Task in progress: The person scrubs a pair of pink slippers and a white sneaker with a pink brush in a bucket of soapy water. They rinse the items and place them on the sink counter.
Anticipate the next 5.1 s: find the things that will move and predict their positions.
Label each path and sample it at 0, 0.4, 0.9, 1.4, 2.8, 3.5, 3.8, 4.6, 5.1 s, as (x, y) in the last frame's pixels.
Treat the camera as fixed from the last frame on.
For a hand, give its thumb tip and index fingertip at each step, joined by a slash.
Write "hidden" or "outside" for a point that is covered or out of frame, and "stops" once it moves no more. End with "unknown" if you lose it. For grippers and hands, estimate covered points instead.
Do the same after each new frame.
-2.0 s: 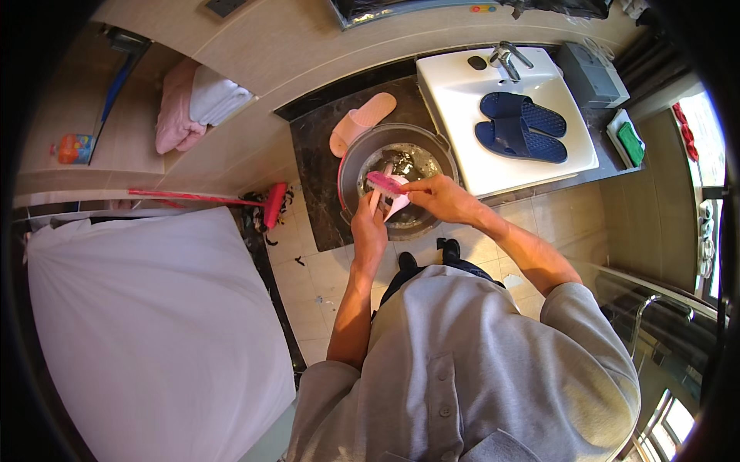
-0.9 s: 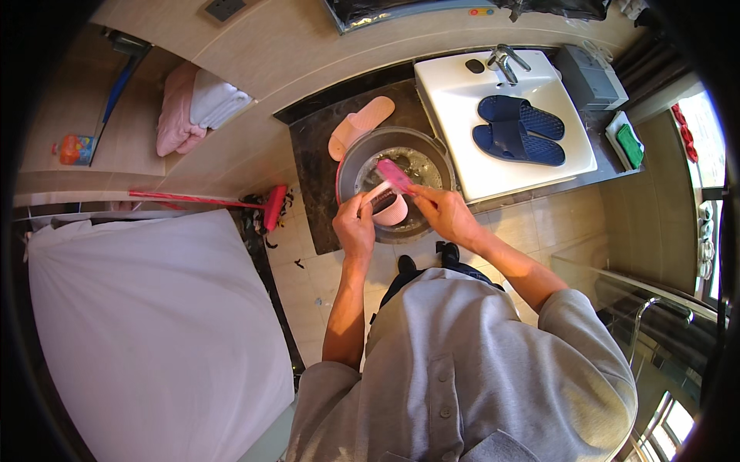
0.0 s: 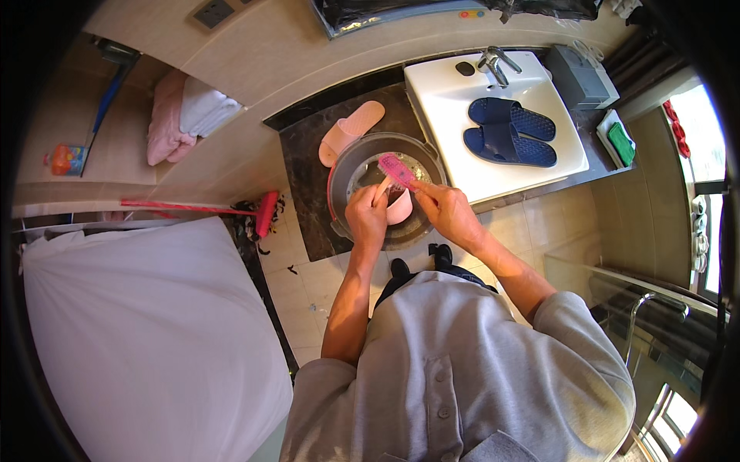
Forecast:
pink slipper: (391, 199) (393, 207) (388, 200) (389, 198) (395, 200) (380, 186) (390, 173) (385, 172) (381, 203)
pink scrub brush: (402, 174) (394, 187) (404, 175) (413, 172) (403, 177) (393, 174) (415, 146) (385, 186) (396, 184)
left hand: (383, 194)/(382, 189) (382, 195)/(380, 195) (377, 198)/(375, 191) (380, 197)/(377, 191) (389, 198)/(385, 186) (376, 199)/(373, 180) (376, 194)/(374, 180) (375, 196)/(372, 186) (374, 208)/(373, 198)
right hand: (423, 195)/(416, 182) (416, 214)/(408, 196) (424, 196)/(417, 183) (431, 194)/(424, 183) (425, 199)/(420, 186) (415, 205)/(407, 186) (430, 177)/(426, 159) (408, 218)/(402, 199) (412, 208)/(406, 195)

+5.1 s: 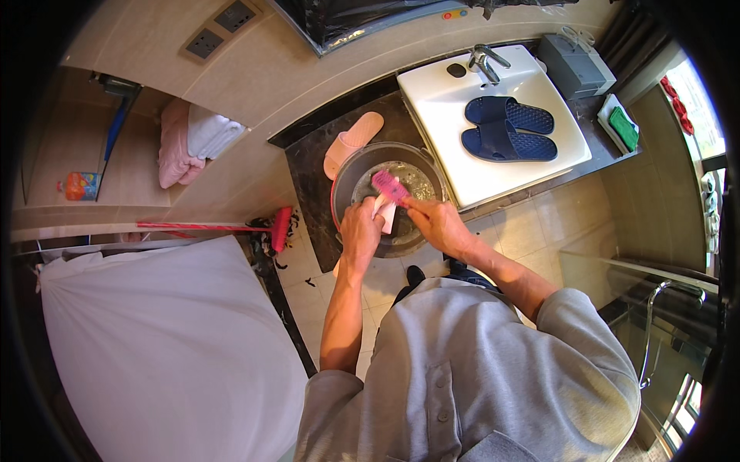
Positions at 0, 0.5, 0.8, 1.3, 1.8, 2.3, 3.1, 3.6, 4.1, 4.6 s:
pink slipper: (384, 211) (385, 209) (380, 223) (375, 208) (370, 219) (375, 216) (380, 204) (375, 213) (366, 212) (374, 218)
pink scrub brush: (395, 192) (404, 183) (402, 194) (358, 238) (383, 196) (395, 186) (370, 214) (390, 190) (384, 210) (392, 192)
left hand: (378, 216)/(376, 207) (381, 218)/(377, 208) (365, 237)/(358, 226) (356, 243)/(353, 237) (357, 236)/(352, 238) (357, 237)/(354, 238) (360, 223)/(357, 226) (360, 233)/(357, 232) (358, 243)/(358, 228) (373, 244)/(356, 223)
right hand: (413, 214)/(406, 201) (418, 200)/(415, 190) (416, 208)/(412, 199) (385, 256)/(373, 241) (395, 214)/(392, 209) (408, 202)/(406, 194) (389, 235)/(380, 218) (398, 208)/(398, 204) (400, 223)/(396, 214) (400, 200)/(401, 200)

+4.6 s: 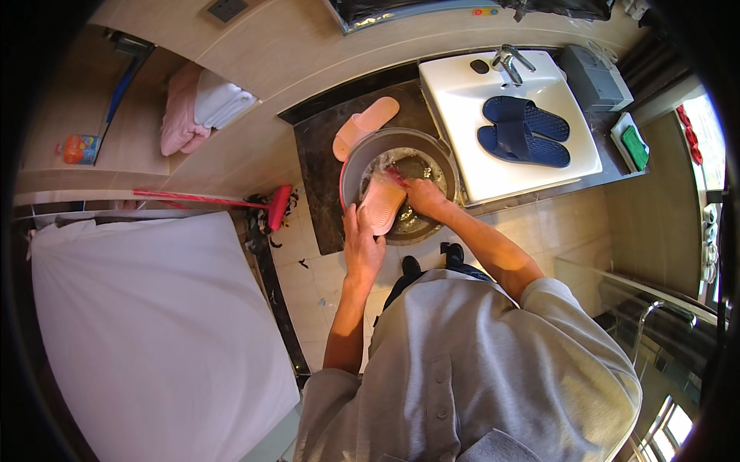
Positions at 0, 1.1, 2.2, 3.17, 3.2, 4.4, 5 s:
pink slipper: (380, 203) (376, 208) (387, 196) (369, 189) (366, 190) (343, 187) (489, 112)
pink scrub brush: (399, 179) (397, 176) (411, 182) (412, 162) (411, 164) (412, 169) (480, 164)
left hand: (376, 230)/(363, 206) (369, 236)/(345, 212) (386, 250)/(399, 225) (351, 193)/(348, 202) (353, 193)/(348, 202) (328, 205)/(316, 199) (461, 114)/(466, 117)
right hand: (407, 188)/(407, 189) (403, 192)/(402, 186) (399, 193)/(404, 209) (417, 179)/(423, 181) (418, 179)/(424, 179) (423, 198)/(425, 181) (479, 201)/(483, 181)

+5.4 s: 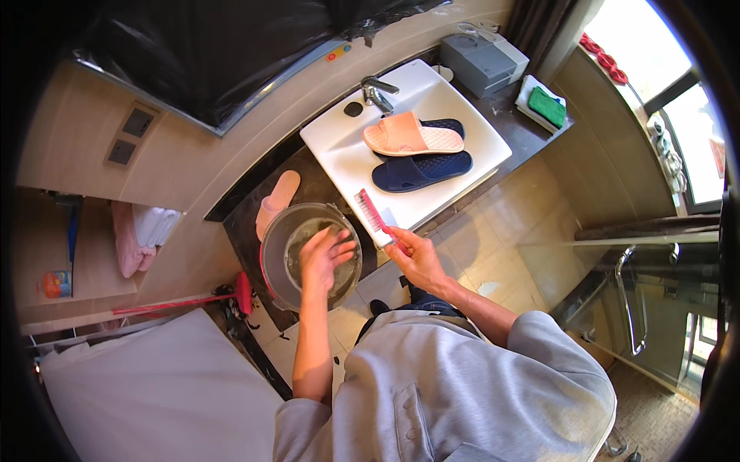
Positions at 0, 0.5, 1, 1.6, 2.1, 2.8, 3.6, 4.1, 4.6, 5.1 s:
pink slipper: (276, 202) (276, 202) (276, 202) (284, 195) (226, 245) (296, 268) (314, 288) (306, 283) stops
pink scrub brush: (375, 216) (329, 248) (351, 237) (352, 249) (337, 244) (317, 219) (325, 222) (314, 272) (309, 269) (304, 274)
left hand: (333, 229)/(338, 227) (264, 312)/(265, 308) (262, 247)/(264, 247) (280, 210)/(281, 201) (222, 239)/(224, 242) (274, 284)/(285, 287) (316, 320)/(307, 301) (307, 296)/(295, 286) (311, 292)/(306, 283) (315, 293)/(307, 282)
right hand: (387, 248)/(386, 229) (354, 266)/(348, 249) (364, 261)/(366, 246) (358, 278)/(360, 261) (352, 275)/(351, 260) (317, 250)/(319, 245) (325, 239)/(327, 244) (341, 291)/(331, 280) (320, 282)/(329, 282) (311, 293)/(322, 285)

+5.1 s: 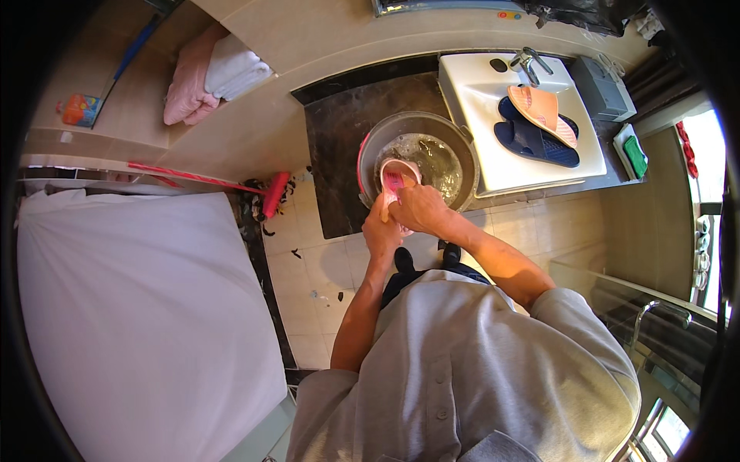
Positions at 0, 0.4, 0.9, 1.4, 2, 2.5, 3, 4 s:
pink slipper: (397, 189) (400, 205) (398, 192) (401, 202) (401, 199) stops
right hand: (396, 205)/(406, 203) (383, 175)/(391, 179) (401, 211)/(411, 211) (395, 189)/(401, 191) (406, 194)/(417, 196) (416, 204)/(423, 207) (411, 213)/(425, 216) (398, 205)/(409, 206)

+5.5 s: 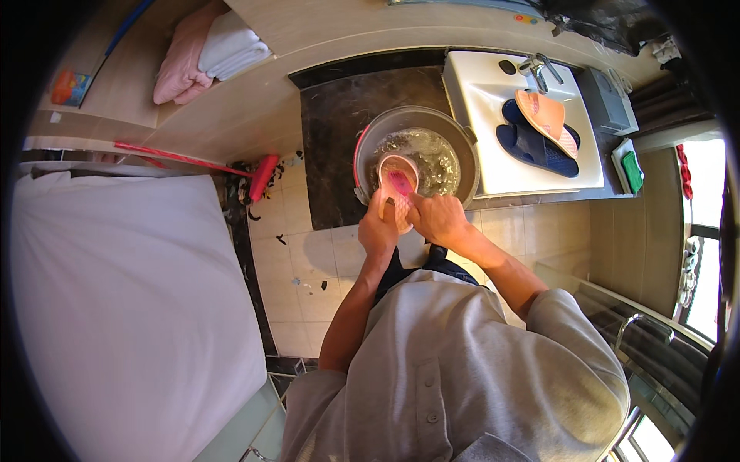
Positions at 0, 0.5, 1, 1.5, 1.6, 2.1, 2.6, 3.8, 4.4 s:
pink slipper: (397, 194) (395, 193) (394, 194) (394, 193) (392, 195) (395, 193) (394, 192) (417, 187) (423, 178)
pink scrub brush: (402, 186) (406, 180) (402, 182) (397, 184) (390, 174) (401, 192) (400, 176) (428, 176) (446, 160)
left hand: (389, 204)/(381, 190) (386, 202)/(377, 189) (387, 202)/(377, 190) (385, 202)/(377, 188) (386, 202)/(378, 187) (387, 201)/(379, 186) (386, 200)/(377, 186) (412, 211)/(417, 208) (429, 208)/(432, 205)
right hand: (412, 210)/(420, 205) (410, 199)/(416, 203) (404, 181)/(410, 185) (404, 205)/(414, 207) (394, 189)/(402, 192) (413, 217)/(422, 218) (403, 188)/(413, 192) (459, 193)/(449, 210) (453, 194)/(459, 198)

